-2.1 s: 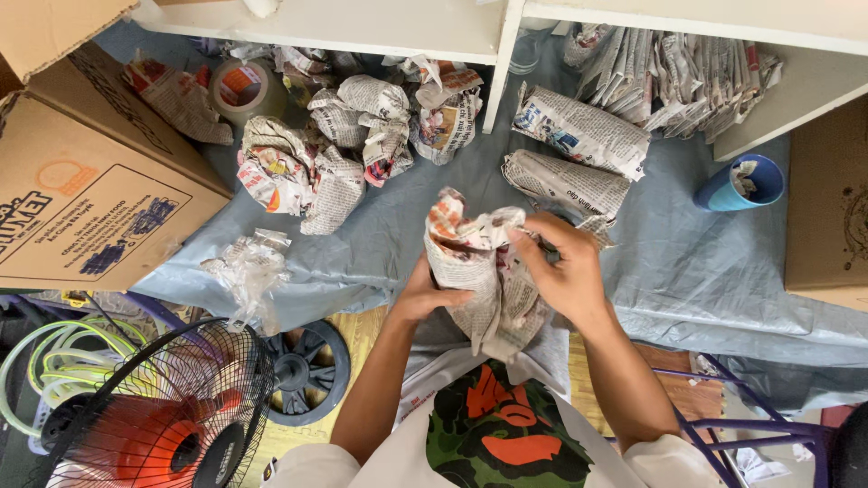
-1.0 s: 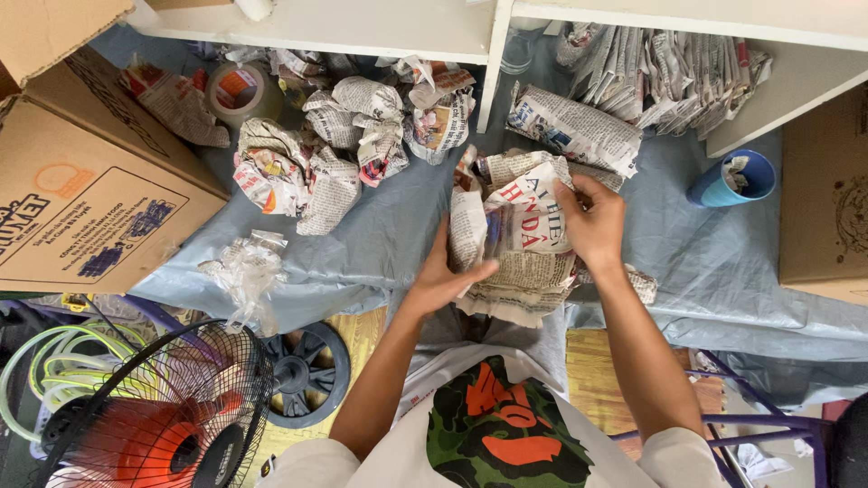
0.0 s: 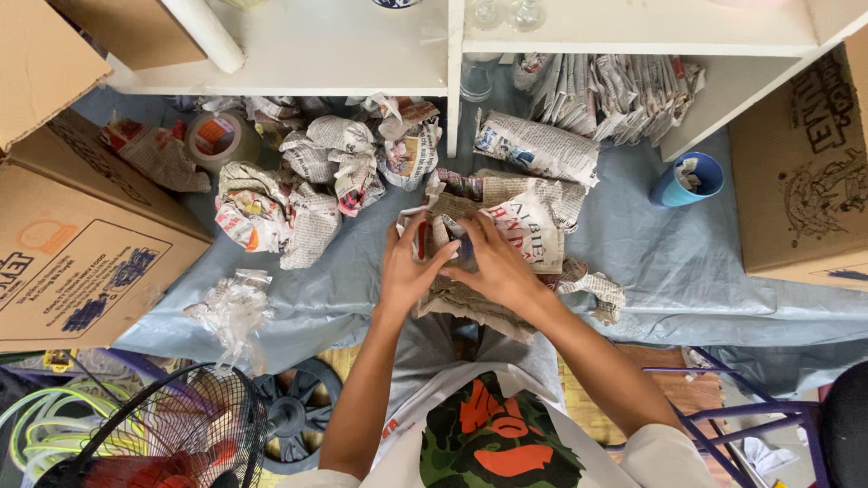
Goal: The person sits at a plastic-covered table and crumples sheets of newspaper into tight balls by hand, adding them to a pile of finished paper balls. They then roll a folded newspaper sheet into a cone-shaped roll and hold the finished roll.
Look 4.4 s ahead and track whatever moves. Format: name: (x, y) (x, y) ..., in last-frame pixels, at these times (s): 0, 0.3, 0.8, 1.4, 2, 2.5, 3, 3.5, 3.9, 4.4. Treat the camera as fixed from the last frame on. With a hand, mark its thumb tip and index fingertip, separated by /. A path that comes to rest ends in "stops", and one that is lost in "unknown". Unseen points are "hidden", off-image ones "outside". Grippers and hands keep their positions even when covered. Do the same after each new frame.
newspaper sheet with red headline: (495, 251) (494, 251) (482, 246) (478, 258) (479, 258) (494, 248) (450, 254) (465, 257) (474, 263) (476, 264)
drinking glass with blue pattern: (452, 244) (452, 251) (469, 254) (341, 50) (264, 17) stops
crumpled newspaper scrap: (594, 289) (594, 289) (594, 289) (594, 289) (594, 289) (594, 289) (594, 289) (594, 289) (594, 289) (562, 250)
left hand: (454, 246)/(421, 209) (429, 225)/(423, 223) (406, 226)/(406, 227) (420, 231)/(421, 233) (425, 234)/(425, 230) (410, 243)/(390, 223) (387, 294)/(369, 263) (460, 284)/(464, 264) (468, 288)/(475, 264) (492, 325)/(480, 264)
right hand: (448, 274)/(464, 218) (445, 282)/(459, 218) (467, 288)/(483, 273) (344, 82)/(358, 56) (275, 54)/outside (431, 344)/(441, 271) (450, 340)/(431, 311) (489, 290)/(485, 279) (539, 276)/(543, 260) (562, 272)/(567, 247)

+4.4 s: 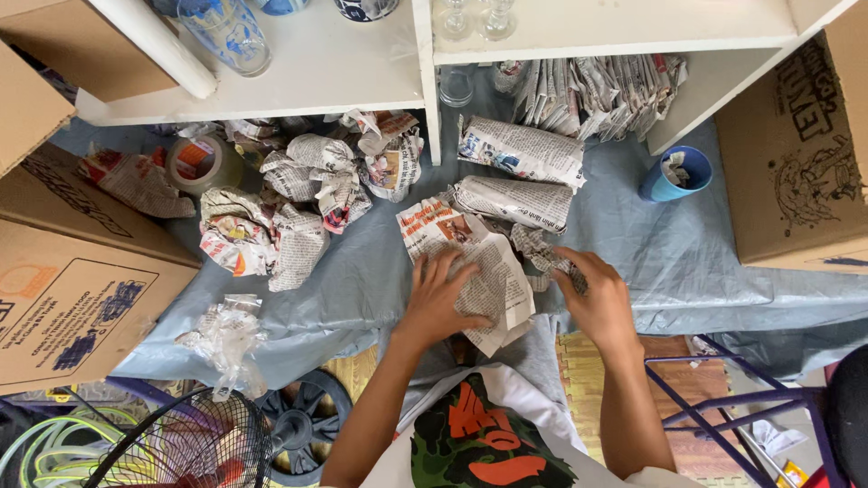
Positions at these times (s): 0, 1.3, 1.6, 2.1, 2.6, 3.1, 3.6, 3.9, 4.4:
newspaper sheet with red headline: (471, 268) (466, 265) (466, 268) (463, 268) (461, 278) (460, 276) (460, 271) (456, 275) (471, 248)
crumpled newspaper scrap: (549, 258) (449, 254) (465, 257) (458, 265) hidden hidden hidden hidden hidden
left hand: (490, 329)/(475, 268) (483, 318)/(439, 233) (475, 329)/(479, 260) (441, 319)/(455, 304) (426, 293)/(426, 284) (427, 274)/(418, 258) (438, 296)/(448, 261) (436, 315)/(434, 272) (432, 256)/(439, 251)
right hand: (556, 272)/(559, 247) (468, 267)/(464, 246) (483, 284)/(479, 245) (539, 378)/(514, 271) (482, 292)/(479, 281) (480, 288)/(497, 258) (442, 297)/(451, 248) (444, 315)/(463, 248) (517, 279)/(523, 232)

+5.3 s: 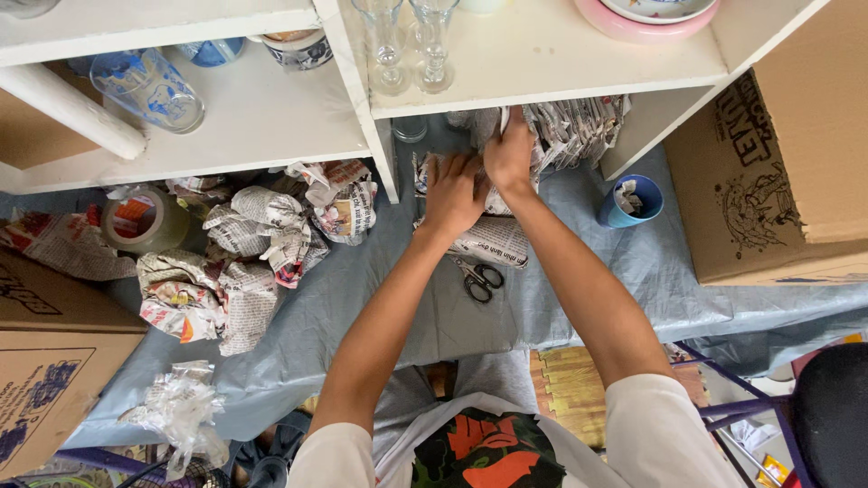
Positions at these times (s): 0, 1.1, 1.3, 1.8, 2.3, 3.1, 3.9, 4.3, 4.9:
cone-shaped newspaper roll: (486, 240) (476, 235) (474, 234) (412, 272) (428, 229) (414, 236) stops
small round newspaper bundle with orange print: (179, 309) (179, 309) (179, 309) (179, 309) (186, 307) (174, 323) (434, 308) (426, 314) (422, 347)
left hand: (493, 175)/(485, 150) (459, 252)/(420, 195) (454, 249)/(414, 197) (387, 298)/(356, 275) (247, 294)/(193, 297) (191, 318)/(166, 321) (416, 300)/(417, 290) (421, 325)/(411, 291) (427, 347)/(437, 315)
right hand: (499, 109)/(505, 83) (508, 245)/(517, 234) (510, 248)/(514, 237) (458, 264)/(458, 251) (467, 212)/(479, 193) (440, 296)/(439, 287) (458, 301)/(457, 279) (453, 315)/(460, 300) (443, 349)/(444, 338)

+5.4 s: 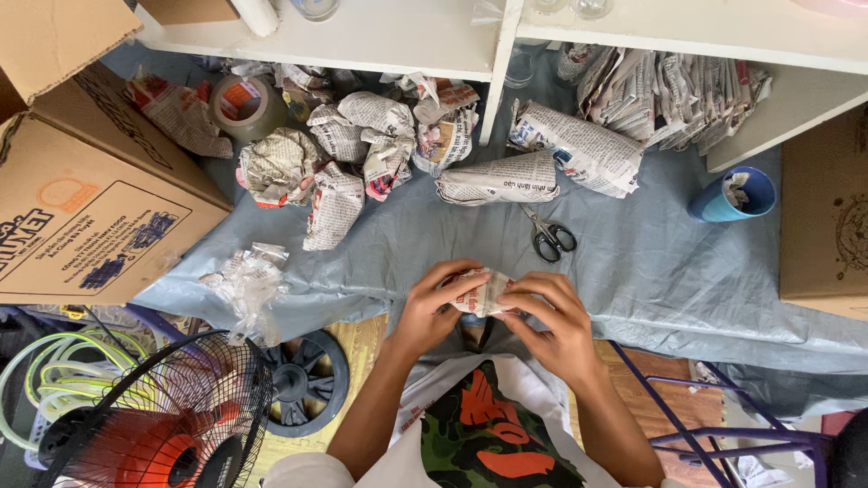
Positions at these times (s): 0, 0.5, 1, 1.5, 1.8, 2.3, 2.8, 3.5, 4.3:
small round newspaper bundle with orange print: (480, 291) (480, 299) (485, 306) (487, 315) (491, 319) (487, 332) (483, 301) (482, 271) (481, 276)
left hand: (472, 300)/(488, 275) (466, 303)/(489, 294) (466, 313)/(495, 312) (471, 317)/(495, 308) (474, 324)/(496, 306) (490, 346)/(497, 317) (480, 304)/(477, 277) (493, 248)/(495, 235) (488, 251)/(493, 242)
right hand: (498, 318)/(502, 298) (492, 344)/(505, 316) (497, 356)/(499, 345) (499, 358)/(506, 346) (503, 358)/(511, 347) (509, 350)/(514, 341) (506, 296)/(507, 270) (506, 254)/(506, 236) (504, 252)/(502, 249)

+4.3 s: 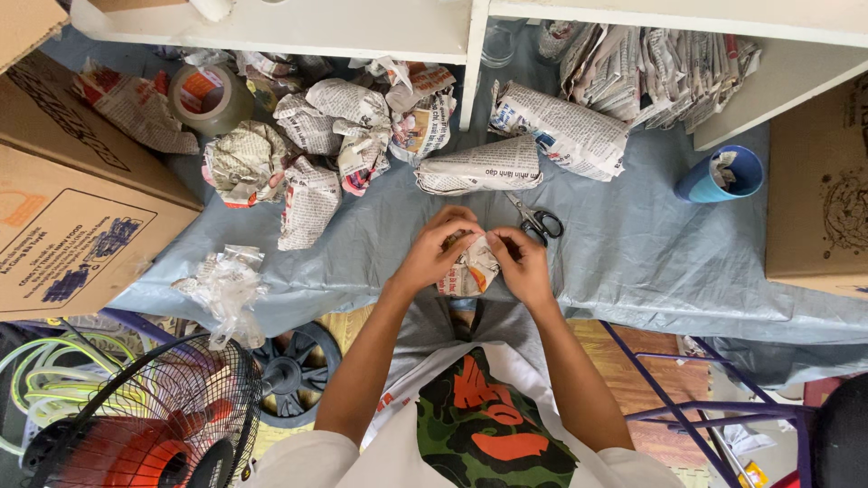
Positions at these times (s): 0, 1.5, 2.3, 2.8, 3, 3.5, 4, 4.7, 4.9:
left hand: (474, 239)/(479, 230) (468, 257)/(473, 245) (471, 254)/(471, 248) (471, 254)/(472, 248) (472, 253)/(474, 248) (474, 252)/(478, 242) (475, 252)/(478, 240) (471, 255)/(471, 251) (470, 256)/(470, 252)

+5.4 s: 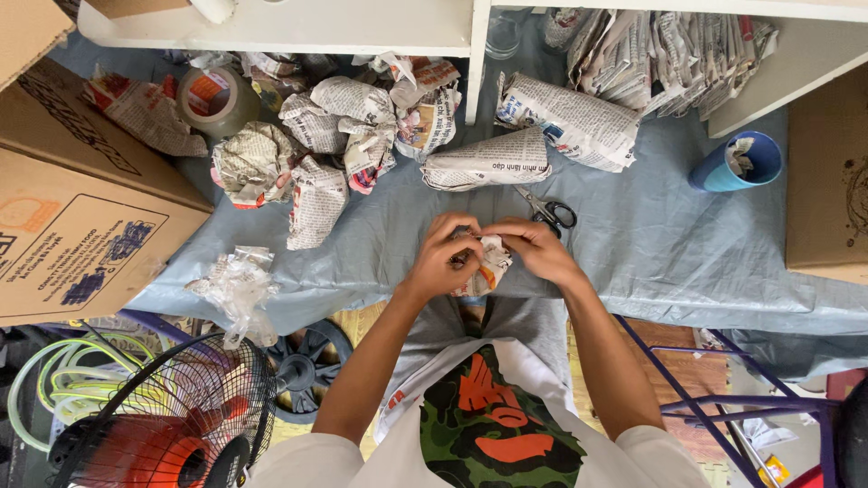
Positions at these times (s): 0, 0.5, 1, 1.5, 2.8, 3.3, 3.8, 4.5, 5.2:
left hand: (476, 256)/(474, 253) (476, 251)/(473, 242) (483, 253)/(487, 236) (474, 249)/(475, 241) (477, 257)/(480, 246) (475, 258)/(479, 249) (474, 259)/(476, 249) (479, 249)/(474, 235) (485, 243)/(480, 222)
right hand: (502, 238)/(484, 229) (493, 268)/(491, 233) (491, 266)/(488, 231) (496, 254)/(487, 234) (486, 241)/(483, 239) (485, 239)/(481, 240) stops

